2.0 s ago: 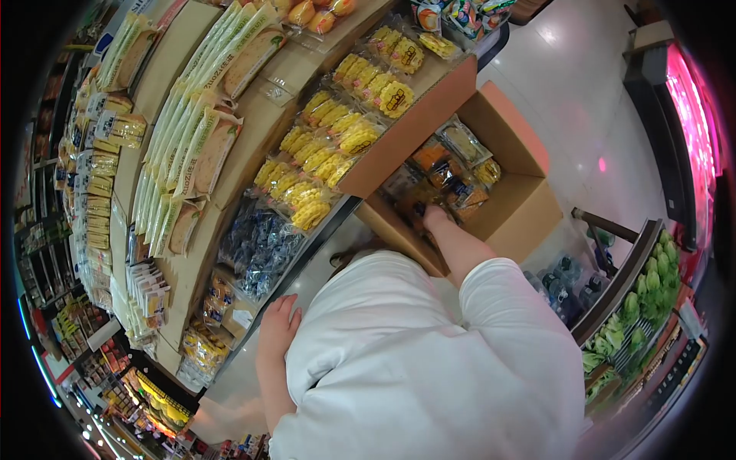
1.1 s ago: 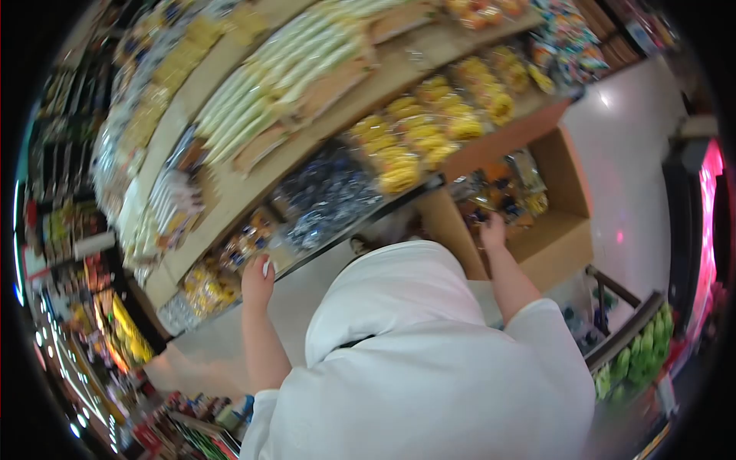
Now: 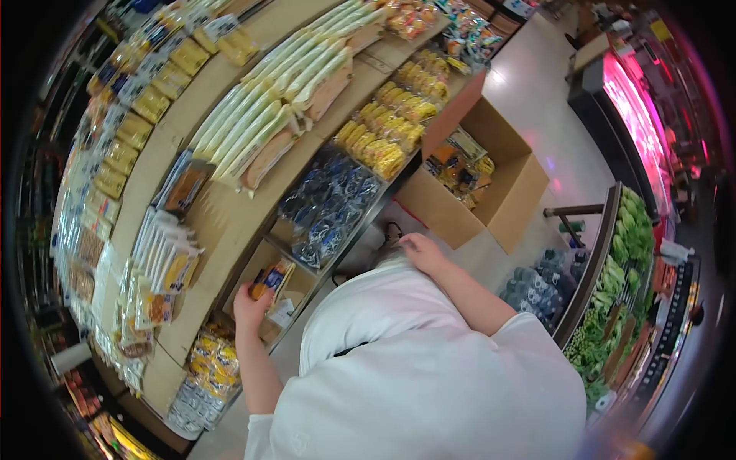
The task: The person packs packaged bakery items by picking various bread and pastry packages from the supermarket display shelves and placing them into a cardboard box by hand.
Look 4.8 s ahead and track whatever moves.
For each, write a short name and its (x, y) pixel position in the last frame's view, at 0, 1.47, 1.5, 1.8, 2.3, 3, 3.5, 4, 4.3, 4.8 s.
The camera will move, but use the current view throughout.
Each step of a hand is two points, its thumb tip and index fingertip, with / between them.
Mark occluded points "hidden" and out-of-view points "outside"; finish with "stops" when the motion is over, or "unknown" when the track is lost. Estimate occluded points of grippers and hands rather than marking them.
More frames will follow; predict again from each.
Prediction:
golden bread pack with blue label: (270, 281) (466, 162) (465, 164) (458, 169) (460, 172) (458, 169) (458, 169) (458, 169) (458, 169) hidden
left hand: (272, 294)/(254, 282) (432, 196)/(426, 175) (431, 196)/(426, 175) (430, 198)/(423, 178) (429, 194)/(423, 177) (423, 197)/(417, 181) (416, 205)/(410, 189) (356, 240)/(348, 229) (287, 277)/(281, 271) (236, 326)/(229, 320)
right hand: (406, 248)/(402, 243) (470, 169)/(472, 159) (469, 171)/(471, 160) (459, 170)/(464, 164) (457, 177)/(458, 165) (440, 201)/(444, 194) (431, 189)/(433, 193) (441, 196)/(437, 196) (468, 178)/(463, 176) (416, 215)/(411, 211)

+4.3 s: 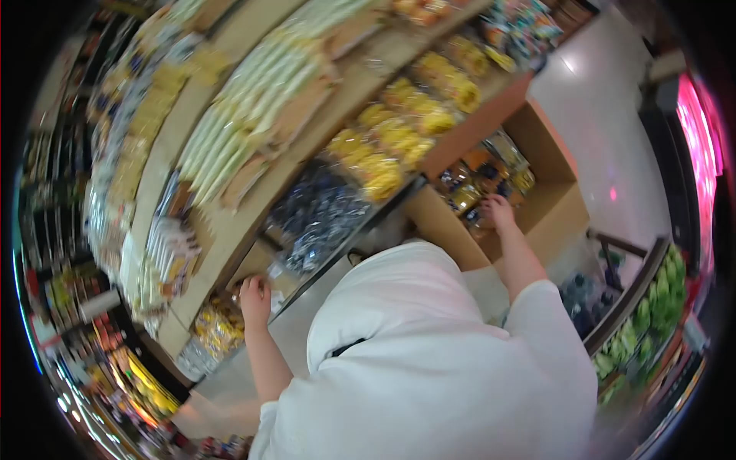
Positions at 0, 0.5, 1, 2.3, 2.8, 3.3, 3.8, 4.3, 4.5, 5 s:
yellow cake in white wrapper: hidden (173, 249) (168, 246) (205, 263) (330, 236) (467, 184) (452, 195) stops
yellow cake in white wrapper: hidden (178, 254) (176, 251) (201, 268) (309, 250) (336, 242) (337, 266) (341, 270) (337, 260) (307, 273)
yellow cake in white wrapper: (181, 262) (181, 262) (177, 265) (195, 282) (287, 269) (314, 261) (321, 290) (323, 293) (318, 282) (289, 279)
left hand: (266, 286)/(262, 279) (226, 313)/(222, 307) (166, 284)/(145, 279) (191, 306)/(183, 282) (293, 291)/(290, 262) (326, 266)/(322, 243) (334, 286)/(321, 268) (334, 289)/(323, 272) (325, 281)/(316, 264) (285, 296)/(285, 275)
right hand: (490, 200)/(486, 196) (401, 248)/(397, 242) (322, 283)/(317, 281) (301, 301)/(296, 287) (326, 288)/(333, 253) (483, 195)/(485, 179) (458, 194)/(461, 184) (463, 193)/(463, 187) (462, 196)/(457, 188) (308, 295)/(305, 271)

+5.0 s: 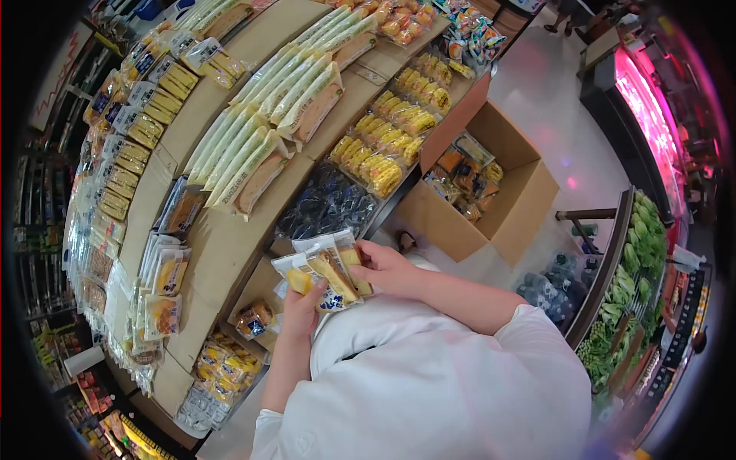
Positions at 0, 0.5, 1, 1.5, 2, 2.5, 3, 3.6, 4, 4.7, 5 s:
yellow cake in white wrapper: (337, 262) (367, 240) (451, 185) (461, 174) (447, 176) stops
yellow cake in white wrapper: (313, 279) (288, 281) (320, 241) (352, 226) (364, 235) (336, 257) (312, 301) (327, 290) (431, 195) (464, 161) (459, 162)
left hand: (323, 283)/(318, 264) (288, 285)/(288, 270) (315, 242)/(313, 234) (353, 229)/(346, 224) (367, 237)/(358, 232) (337, 263)/(331, 252) (305, 313)/(307, 299) (302, 299)/(310, 288) (336, 243)/(349, 239) (378, 228)/(382, 224) (375, 236)/(379, 232)
right hand: (352, 271)/(342, 252) (374, 247)/(375, 225) (460, 188)/(461, 180) (470, 171)/(471, 162) (453, 172)/(453, 162) (423, 193)/(416, 190) (338, 316)/(330, 292) (354, 300)/(347, 280) (450, 202)/(449, 192) (471, 170)/(472, 163) (466, 179)/(469, 176)

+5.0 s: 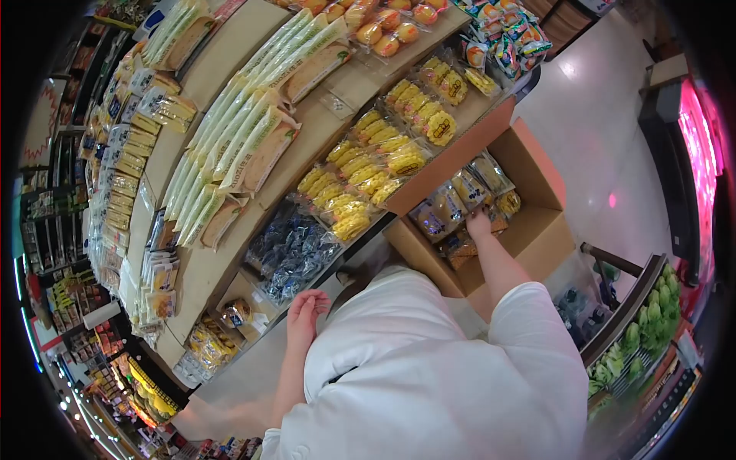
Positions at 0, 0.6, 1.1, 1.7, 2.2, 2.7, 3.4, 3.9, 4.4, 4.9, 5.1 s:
long pale green bread packs: (219, 221) (219, 221) (219, 221) (217, 210) (224, 238) (282, 344) (430, 271) (500, 173) (494, 173) stops
left hand: (312, 298)/(318, 293) (247, 325)/(252, 321) (196, 319)/(192, 311) (212, 246)/(198, 233) (211, 271)/(202, 248) (263, 376)/(269, 348) (333, 313)/(340, 307) (380, 280)/(383, 275) (365, 222)/(358, 199) (353, 235)/(343, 218) (353, 241)/(347, 217)
right hand: (469, 212)/(475, 207) (426, 252)/(424, 245) (342, 313)/(336, 308) (357, 342)/(355, 336) (336, 340)/(334, 334) (277, 356)/(280, 335) (451, 286)/(446, 272) (508, 188)/(502, 186) (487, 205)/(482, 201) (451, 259)/(448, 252) (437, 301)/(434, 293)

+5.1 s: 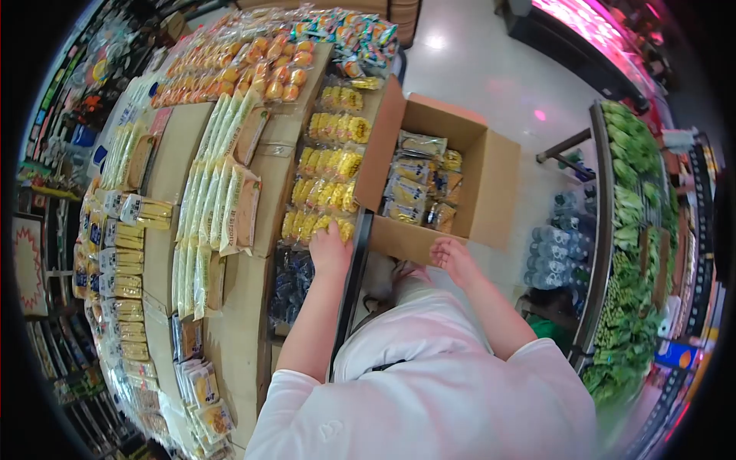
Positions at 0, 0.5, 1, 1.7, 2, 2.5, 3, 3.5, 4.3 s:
round yellow pastry packs: (338, 230) (322, 236) (396, 272) (458, 150) (456, 151) (454, 152) stops
left hand: (348, 242)/(332, 226) (328, 253)/(299, 225) (387, 284)/(379, 266) (403, 239)/(402, 233) (406, 228)/(405, 222) (410, 232)/(408, 226) (393, 259)/(393, 250) (317, 342)/(316, 331) (206, 398)/(189, 397)
right hand: (444, 245)/(438, 242) (444, 295)/(438, 290) (403, 288)/(396, 267) (461, 158)/(454, 166) (458, 155)/(460, 158) (446, 160)/(456, 144) (429, 208)/(434, 188) (427, 262)/(426, 235) (435, 317)/(437, 314)

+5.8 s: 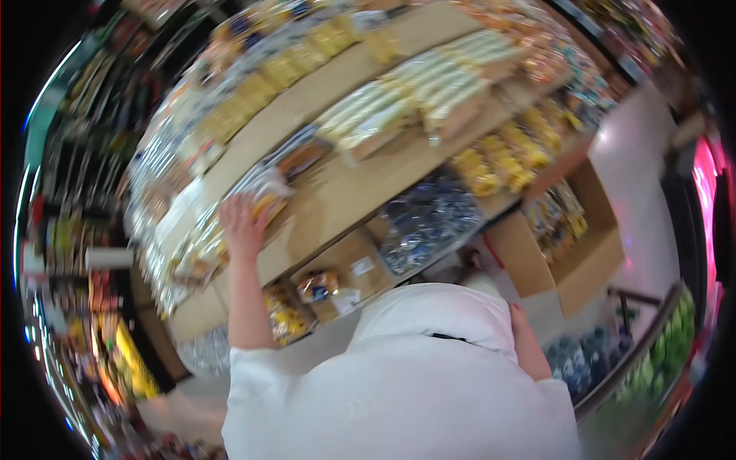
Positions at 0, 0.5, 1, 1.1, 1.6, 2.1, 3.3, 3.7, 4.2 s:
yellow cake in white wrapper: (265, 197) (265, 203) (277, 201) (280, 193) (435, 240) (475, 222) (481, 237) (530, 225) (521, 233)
yellow cake in white wrapper: (258, 185) (254, 195) (265, 195) (268, 188) (480, 231) (550, 215) (540, 210) (561, 203) (561, 203)
left hand: (264, 210)/(250, 195) (260, 224)/(243, 207) (279, 209)/(274, 195) (278, 203)/(274, 189) (466, 236)/(456, 211) (505, 208)/(499, 195) (502, 215)/(495, 210) (546, 205)/(540, 200) (529, 222)/(529, 221)
right hand: (509, 303)/(504, 303) (508, 301)/(504, 301) (502, 294)/(498, 294) (503, 294)/(499, 294) (510, 264)/(495, 236) (557, 227)/(555, 219) (535, 217)/(536, 203) (569, 211)/(558, 206) (539, 231)/(540, 225)

